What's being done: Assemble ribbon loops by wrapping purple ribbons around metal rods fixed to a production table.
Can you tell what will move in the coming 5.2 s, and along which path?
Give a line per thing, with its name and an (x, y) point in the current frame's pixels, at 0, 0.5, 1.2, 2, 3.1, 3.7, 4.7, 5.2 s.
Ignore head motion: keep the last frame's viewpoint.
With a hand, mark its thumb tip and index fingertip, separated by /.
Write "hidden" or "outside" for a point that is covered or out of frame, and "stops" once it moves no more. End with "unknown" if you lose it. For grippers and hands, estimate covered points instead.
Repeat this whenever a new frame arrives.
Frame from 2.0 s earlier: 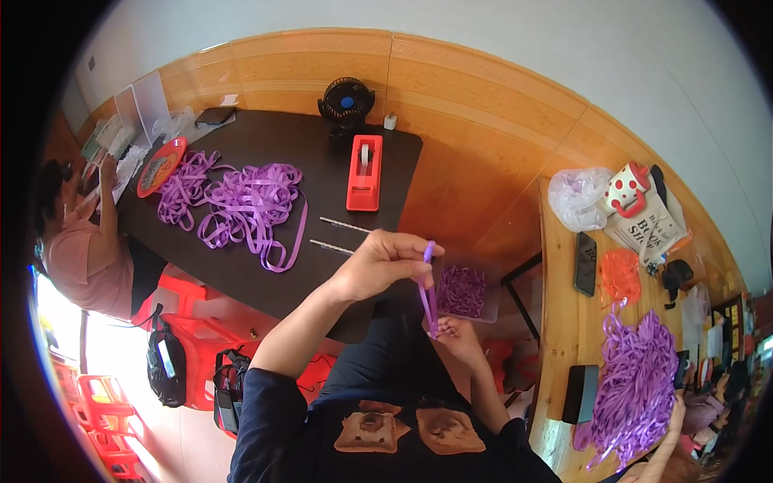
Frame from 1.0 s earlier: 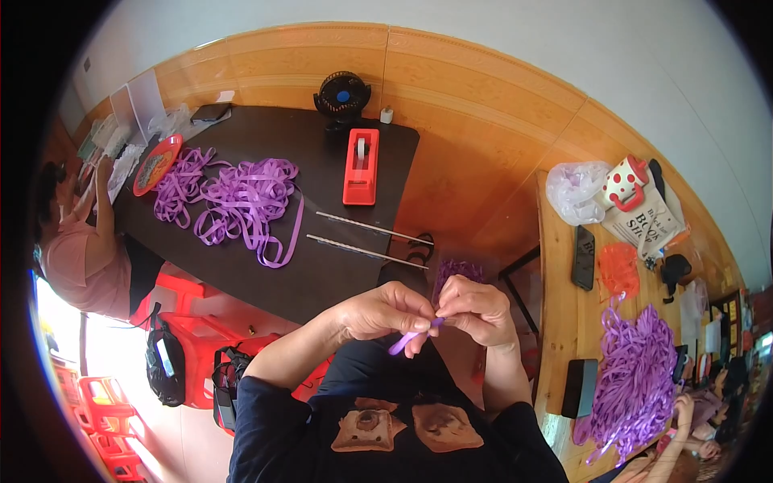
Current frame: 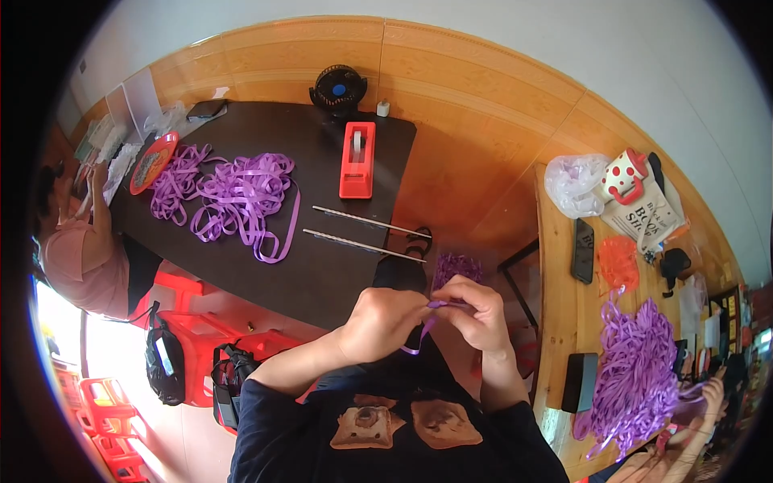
purple ribbon loop: (429, 319) (416, 323) (425, 243) (408, 277) (393, 294) (394, 292) (392, 304) (393, 304)
left hand: (422, 315)/(425, 307) (425, 314)/(433, 314) (420, 268)/(421, 261) (410, 315)/(411, 311) (378, 360)/(383, 355) (379, 361)/(380, 355) (389, 328)/(385, 323) (390, 328)/(386, 326)
right hand: (443, 309)/(440, 303) (448, 286)/(445, 278) (433, 223)/(432, 217) (396, 276)/(398, 271) (381, 358)/(380, 361) (381, 363)/(379, 364) (378, 376)/(375, 376) (376, 376)/(374, 376)

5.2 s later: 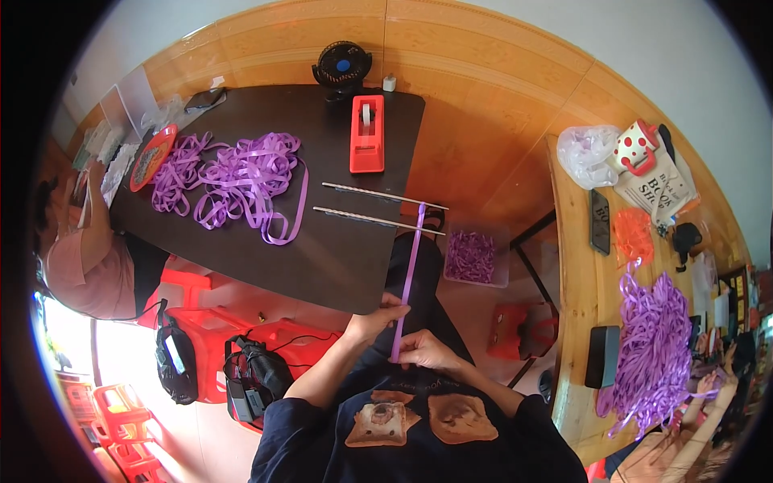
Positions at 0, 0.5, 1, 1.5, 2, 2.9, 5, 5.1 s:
purple ribbon loop: (408, 283) (408, 281) (410, 278) (409, 278) (401, 237) (424, 212) (420, 248) (420, 248)
left hand: (407, 308)/(403, 306) (409, 312)/(402, 313) (408, 317)/(400, 317) (402, 315)/(401, 315) (408, 286)/(418, 280) (422, 223)/(419, 208) (420, 277)/(425, 276) (421, 277)/(425, 275)
right hand: (394, 359)/(392, 359) (423, 265)/(413, 255) (412, 283)/(410, 269) (409, 287)/(408, 272) (437, 213)/(427, 207) (427, 208)/(422, 211) (415, 303)/(416, 304) (415, 304)/(416, 304)

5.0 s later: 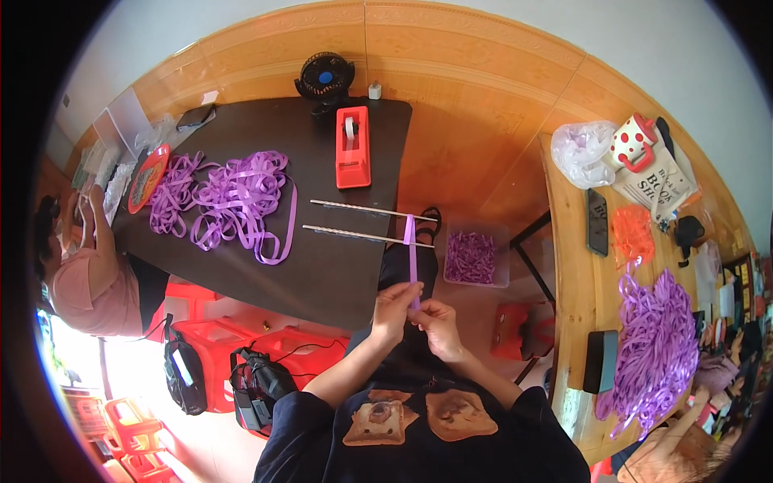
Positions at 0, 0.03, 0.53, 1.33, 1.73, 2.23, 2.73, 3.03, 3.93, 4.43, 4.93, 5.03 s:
purple ribbon loop: (413, 257) (413, 258) (412, 257) (410, 262) (406, 256) (405, 252) (415, 222) (413, 234) (407, 234) stops
left hand: (415, 287)/(419, 285) (415, 287)/(420, 285) (414, 288)/(420, 286) (409, 309)/(411, 310) (398, 315)/(404, 316) (408, 303)/(414, 294) (410, 247)/(406, 236) (412, 234)/(409, 219) (402, 248)/(410, 241) (410, 252)/(413, 243) (393, 243)/(408, 252) (388, 241)/(405, 251)
right hand: (411, 313)/(412, 313) (410, 313)/(411, 313) (416, 316)/(413, 318) (426, 299)/(420, 288) (403, 294)/(400, 285) (418, 249)/(407, 236) (409, 204)/(412, 211) (412, 221)/(406, 225) (409, 262)/(404, 255) (411, 261)/(404, 264) (405, 255)/(398, 260) (405, 255)/(397, 260)

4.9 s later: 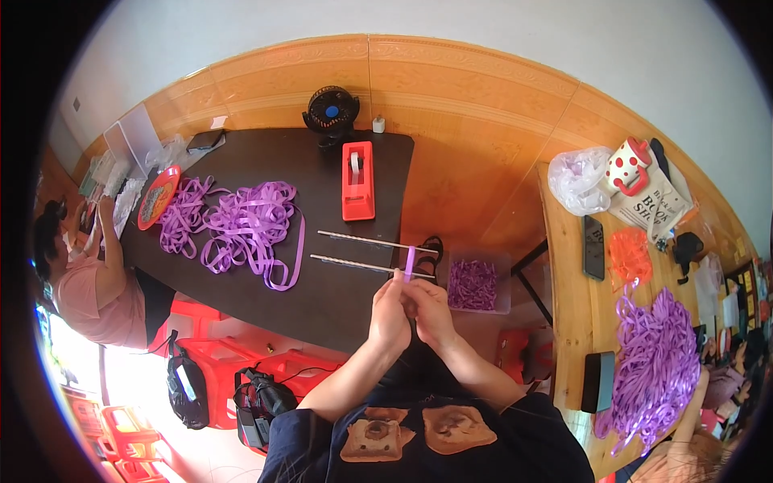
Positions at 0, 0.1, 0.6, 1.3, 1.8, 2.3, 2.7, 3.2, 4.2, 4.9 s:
small piece of clear tape: hidden hidden hidden hidden (365, 205) (402, 230) (414, 252) (415, 258) hidden hidden
left hand: (396, 273)/(410, 282) (392, 271)/(408, 281) (379, 263)/(417, 275) (383, 261)/(422, 275) (383, 265)/(424, 272) (382, 266)/(421, 275) (380, 268)/(419, 277) stops
right hand: (408, 284)/(401, 289) (408, 284)/(400, 289) (435, 238)/(430, 235) (361, 182)/(361, 186) (367, 214)/(371, 219) (412, 236)/(414, 241) (420, 266)/(425, 264) (417, 266)/(423, 266) (409, 261)/(426, 257) (430, 268)/(424, 270)

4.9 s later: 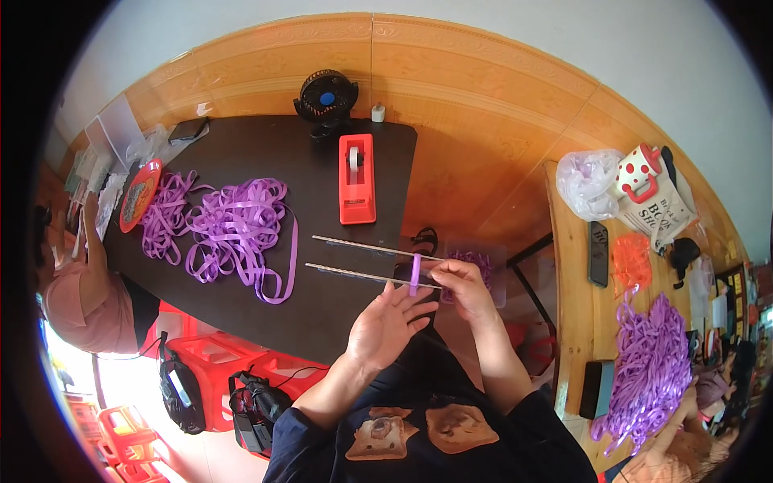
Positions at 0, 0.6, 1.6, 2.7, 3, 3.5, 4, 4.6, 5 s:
purple ribbon loop: hidden hidden hidden hidden hidden hidden hidden (289, 263) (328, 303)
tangled pile of purple ribbons: (237, 228) (237, 228) (237, 228) (237, 228) (237, 228) (237, 228) (237, 228) (237, 228) (255, 252)
left hand: (385, 283)/(422, 284) (386, 284)/(423, 286) (388, 284)/(424, 284) (383, 282)/(423, 284) (383, 281)/(423, 285) (384, 281)/(423, 284) (403, 292)/(425, 285) (296, 299)/(287, 286) (368, 354)/(370, 347)
right hand: (435, 274)/(429, 275) (413, 272)/(411, 274) (424, 269)/(426, 235) (427, 259)/(407, 233) (423, 268)/(412, 232) (424, 272)/(405, 240) (428, 255)/(415, 231) (497, 250)/(498, 243) (376, 357)/(358, 340)

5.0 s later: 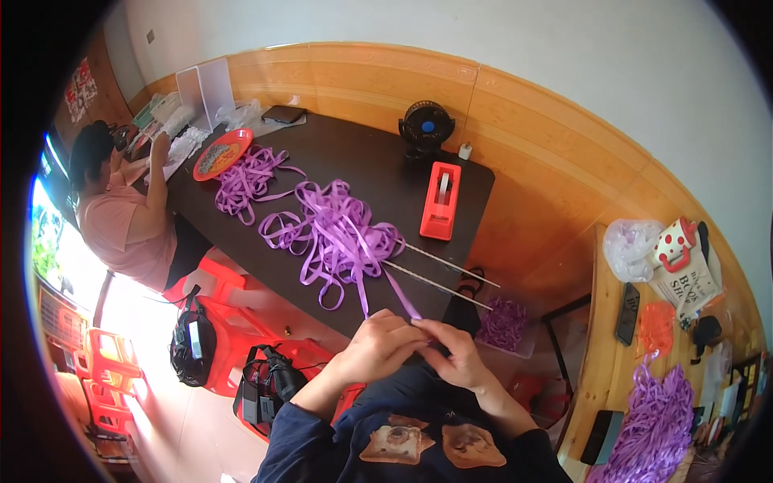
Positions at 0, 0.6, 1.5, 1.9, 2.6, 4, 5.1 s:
purple ribbon loop: (396, 293) (459, 293) (444, 293) (463, 300) (508, 349) (479, 360) (487, 320)
tangled pile of purple ribbons: (336, 235) (329, 212) (307, 209) (316, 216) stops
left hand: (418, 347)/(423, 341) (301, 211)/(308, 201) (343, 241)/(343, 238) (292, 199)/(285, 181) (482, 363)/(493, 360) (479, 364)/(475, 370) (488, 318)/(494, 317)
right hand: (421, 354)/(414, 332) (546, 348)/(540, 340) (517, 340)/(510, 336) (519, 327)/(513, 325) (546, 336)/(554, 319) (487, 363)/(486, 355) (512, 291)/(512, 285)

